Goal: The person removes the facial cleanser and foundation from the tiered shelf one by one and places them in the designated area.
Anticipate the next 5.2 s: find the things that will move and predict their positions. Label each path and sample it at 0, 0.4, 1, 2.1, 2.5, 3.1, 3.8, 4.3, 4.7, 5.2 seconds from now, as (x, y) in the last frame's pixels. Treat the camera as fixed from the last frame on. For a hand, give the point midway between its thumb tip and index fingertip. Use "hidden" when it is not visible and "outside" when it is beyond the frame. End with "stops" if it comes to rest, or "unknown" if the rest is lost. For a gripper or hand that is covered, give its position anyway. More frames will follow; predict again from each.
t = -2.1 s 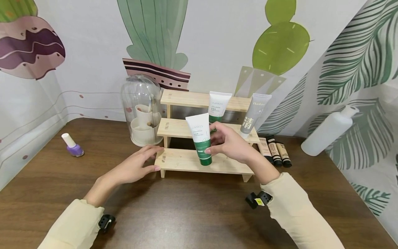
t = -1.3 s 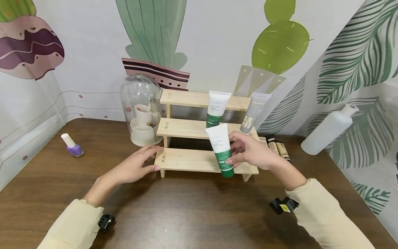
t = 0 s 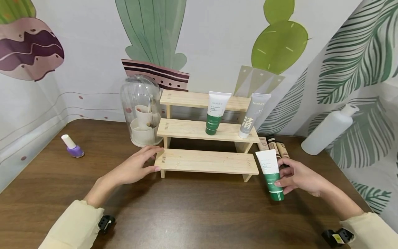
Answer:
white and green cleanser tube: (272, 175) (274, 181) (273, 184) stops
right hand: (276, 177) (279, 182) (278, 183) (277, 182) (280, 182) (282, 181) (287, 171) (284, 159) (270, 158) (254, 151)

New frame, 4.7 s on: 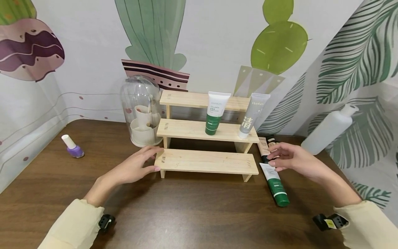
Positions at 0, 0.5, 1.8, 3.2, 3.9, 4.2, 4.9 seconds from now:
white and green cleanser tube: (215, 113) (215, 113) (215, 113) (217, 114) (221, 118) (223, 120) (226, 138)
right hand: (270, 158) (253, 151) (221, 127) (219, 120) (223, 124) (225, 126) (230, 141)

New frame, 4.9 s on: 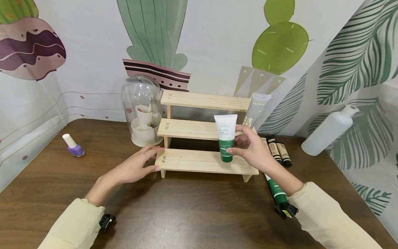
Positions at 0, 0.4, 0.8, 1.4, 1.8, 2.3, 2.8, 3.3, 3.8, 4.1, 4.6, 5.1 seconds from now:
white and green cleanser tube: (226, 138) (238, 148) (253, 158) (283, 169) (293, 177) (293, 186) stops
right hand: (230, 141) (241, 151) (258, 162) (286, 171) (296, 179) (297, 187) (295, 187) (294, 186) (296, 186) (297, 185) (301, 184) (296, 171)

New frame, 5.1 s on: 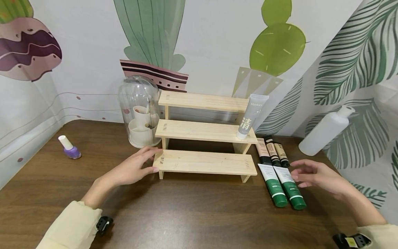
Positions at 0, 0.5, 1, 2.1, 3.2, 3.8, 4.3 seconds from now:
gray cleanser tube with white cap: (251, 116) (251, 116) (251, 116) (251, 116) (253, 118) (262, 128) (280, 148)
right hand: (294, 171) (276, 163) (261, 154) (251, 125) (252, 126) (264, 135) (283, 153)

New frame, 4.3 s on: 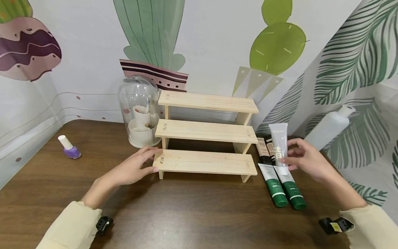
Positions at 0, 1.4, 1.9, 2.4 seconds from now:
gray cleanser tube with white cap: (280, 147) (306, 188) stops
right hand: (283, 153) (311, 190) stops

